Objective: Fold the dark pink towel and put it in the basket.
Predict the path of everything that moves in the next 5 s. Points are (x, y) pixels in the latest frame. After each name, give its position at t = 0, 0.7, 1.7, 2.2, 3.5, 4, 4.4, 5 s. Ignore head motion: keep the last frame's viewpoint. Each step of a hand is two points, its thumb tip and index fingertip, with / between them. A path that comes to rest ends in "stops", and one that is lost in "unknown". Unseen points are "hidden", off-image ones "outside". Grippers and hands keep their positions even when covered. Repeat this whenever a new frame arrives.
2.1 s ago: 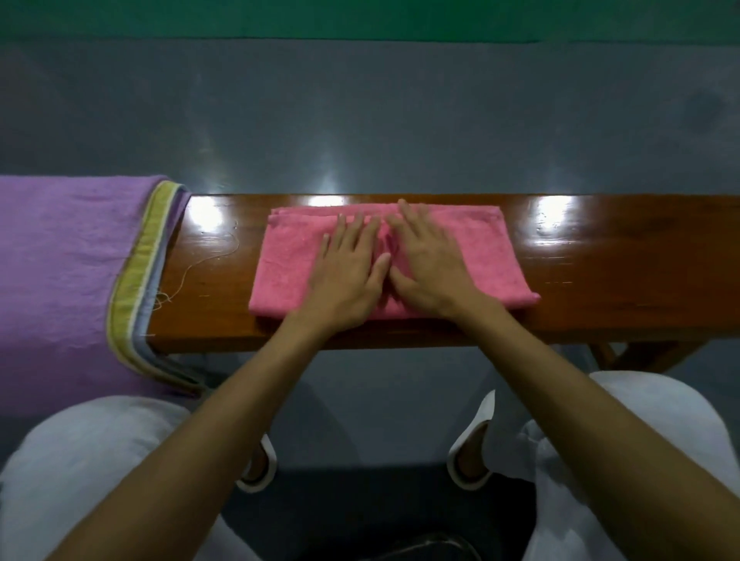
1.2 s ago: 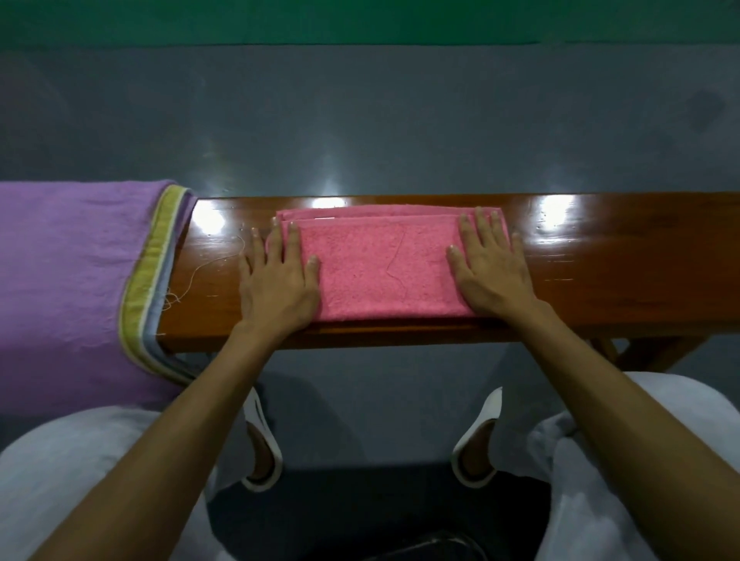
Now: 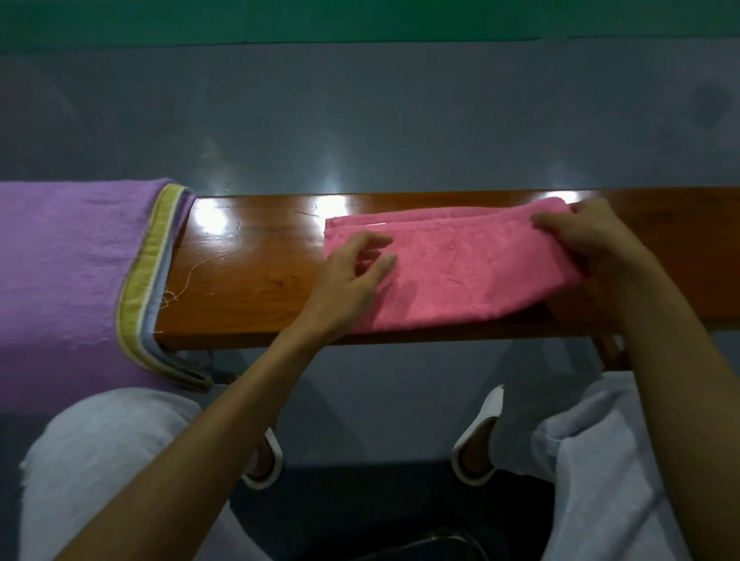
dark pink towel: (451, 266) (385, 266) (376, 267) (376, 267) (383, 274) (382, 274) (386, 257) (392, 248)
left hand: (391, 252)/(392, 243) (339, 260)/(341, 242) (381, 252)/(355, 217) (349, 255)/(331, 217) (342, 351)/(330, 277) (330, 310)/(328, 269) (333, 257)/(308, 244) (337, 239)/(320, 205)
right hand: (534, 219)/(539, 220) (433, 230)/(443, 212) (382, 259)/(384, 216) (400, 250)/(415, 210) (426, 340)/(419, 265) (434, 292)/(441, 264) (443, 249)/(442, 252) (447, 233)/(446, 243)

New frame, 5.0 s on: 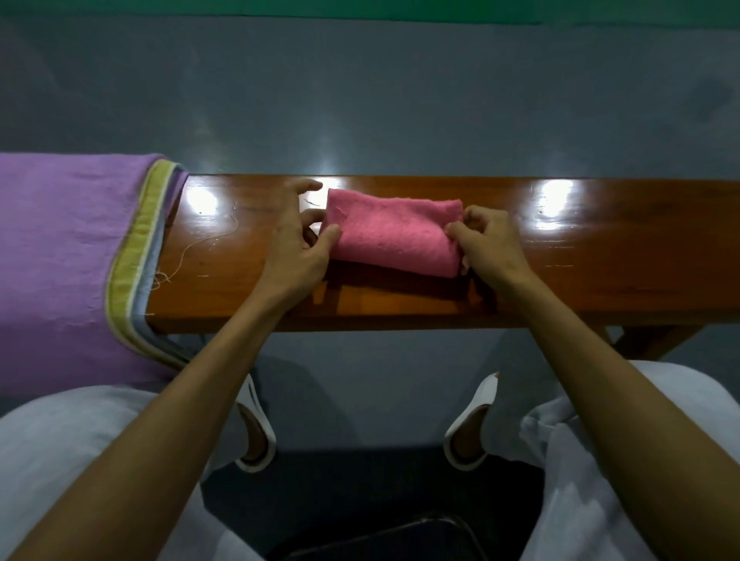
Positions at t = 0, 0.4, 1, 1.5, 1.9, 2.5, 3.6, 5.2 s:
dark pink towel: (393, 234) (392, 233) (391, 229) (391, 229) (399, 228) (404, 229) (504, 235) (720, 488)
left hand: (337, 223)/(320, 187) (324, 212)/(306, 166) (382, 234)/(380, 197) (348, 229)/(346, 197) (343, 222)/(346, 198) (374, 229)/(367, 202) (455, 235)/(466, 201) (688, 499)/(692, 463)
right hand: (450, 219)/(449, 230) (447, 208)/(448, 225) (401, 244)/(409, 204) (433, 234)/(427, 202) (449, 219)/(440, 199) (436, 229)/(434, 204) (551, 242)/(557, 209) outside

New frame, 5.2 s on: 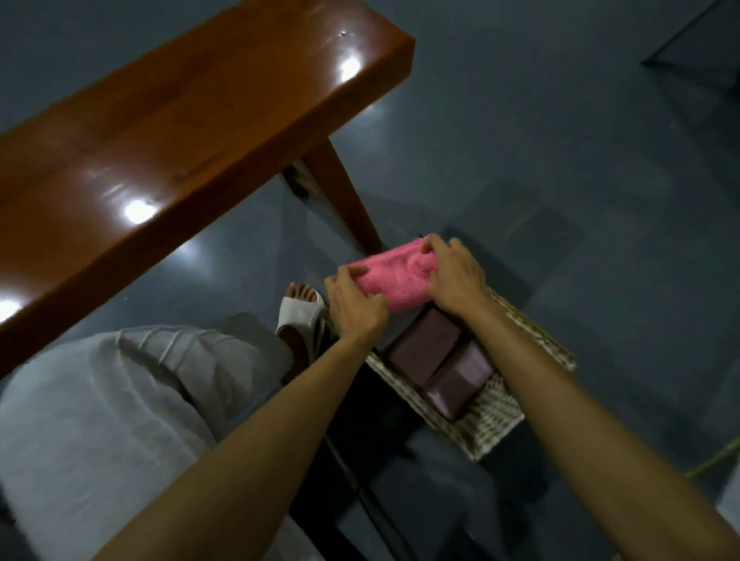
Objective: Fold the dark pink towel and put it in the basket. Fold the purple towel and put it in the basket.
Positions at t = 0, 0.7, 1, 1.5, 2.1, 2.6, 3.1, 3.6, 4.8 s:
dark pink towel: (398, 275) (393, 307) (393, 306) (392, 304) (391, 301) (379, 320) (379, 320) hidden hidden
left hand: (375, 305)/(368, 274) (390, 326)/(367, 329) unknown
right hand: (436, 278)/(427, 253) (415, 301)/(418, 282) unknown

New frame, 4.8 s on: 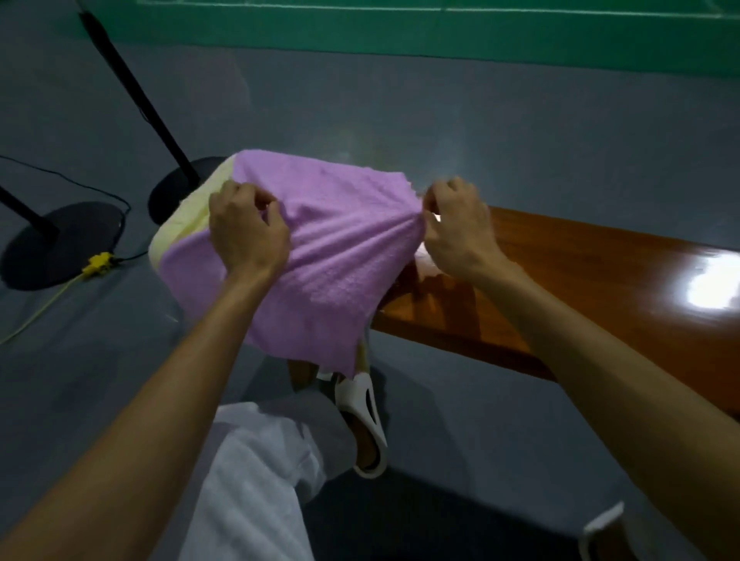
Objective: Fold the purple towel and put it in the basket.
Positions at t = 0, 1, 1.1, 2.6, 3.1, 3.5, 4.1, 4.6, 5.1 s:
purple towel: (318, 252) (626, 319) (625, 318) (639, 324) (646, 320) (647, 316) (717, 196) (660, 303) (658, 317)
left hand: (267, 205)/(269, 208) (540, 257)/(527, 261) (512, 248)/(501, 246) (488, 261)/(485, 243) (489, 244)/(487, 243) (487, 235)/(501, 234) (510, 177)/(525, 171) (478, 325)/(476, 329) (534, 279)/(529, 285)
right hand: (427, 208)/(429, 208) outside outside outside outside outside outside outside (732, 359)/(739, 362)

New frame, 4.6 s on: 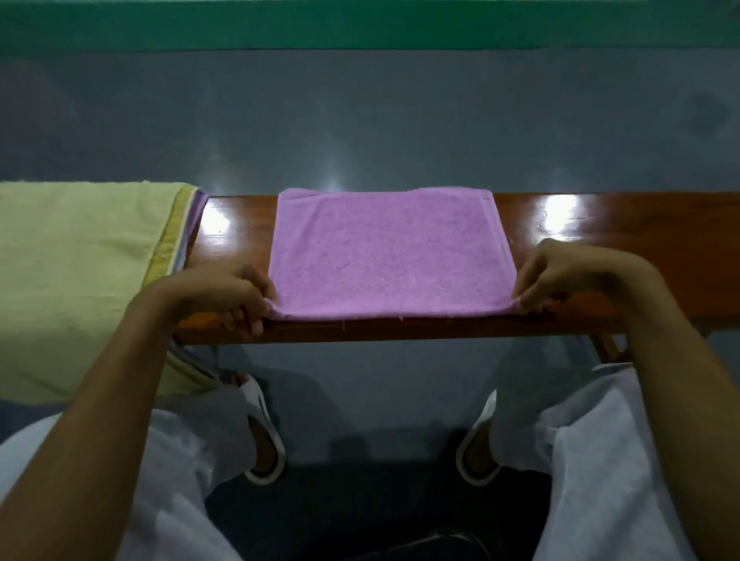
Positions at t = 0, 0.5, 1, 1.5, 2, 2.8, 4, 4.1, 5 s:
left hand: (273, 313)/(274, 316) (311, 257)/(311, 264) (370, 257)/(361, 225) (335, 264)/(307, 225) (285, 251)/(260, 249) (295, 244)/(274, 236) (284, 249)/(281, 232) (280, 245)/(279, 230) (270, 223)/(280, 223)
right hand: (522, 310)/(518, 308) (466, 283)/(473, 284) (382, 269)/(383, 236) (442, 255)/(467, 221) (488, 229)/(501, 223) (489, 239)/(503, 225) (488, 240)/(490, 220) (491, 237)/(492, 219) (502, 205)/(500, 203)

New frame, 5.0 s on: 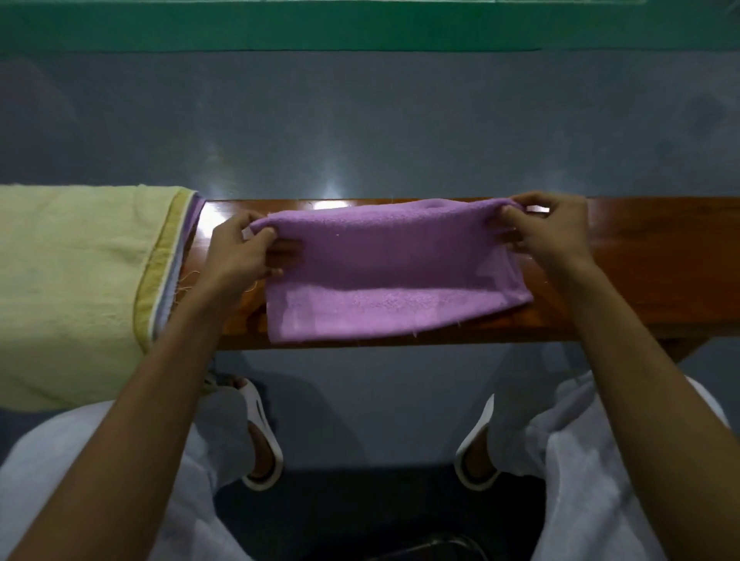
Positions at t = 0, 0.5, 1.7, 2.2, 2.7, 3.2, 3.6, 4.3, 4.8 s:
purple towel: (388, 264) (377, 213) (381, 261) (381, 261) (381, 261) (381, 261) (384, 265) (410, 263) (370, 267)
left hand: (268, 228)/(278, 228) (256, 229)/(263, 214) (322, 246)/(304, 224) (347, 257)/(317, 217) (326, 260)/(294, 222) (333, 253)/(309, 217) (352, 268)/(334, 232) (311, 240)/(325, 244) (330, 261)/(327, 248)
right hand: (501, 210)/(500, 208) (504, 216)/(507, 203) (445, 223)/(469, 210) (383, 259)/(397, 220) (434, 249)/(455, 215) (469, 234)/(495, 227) (471, 247)/(493, 254) (460, 195)/(453, 198) (389, 219)/(396, 209)

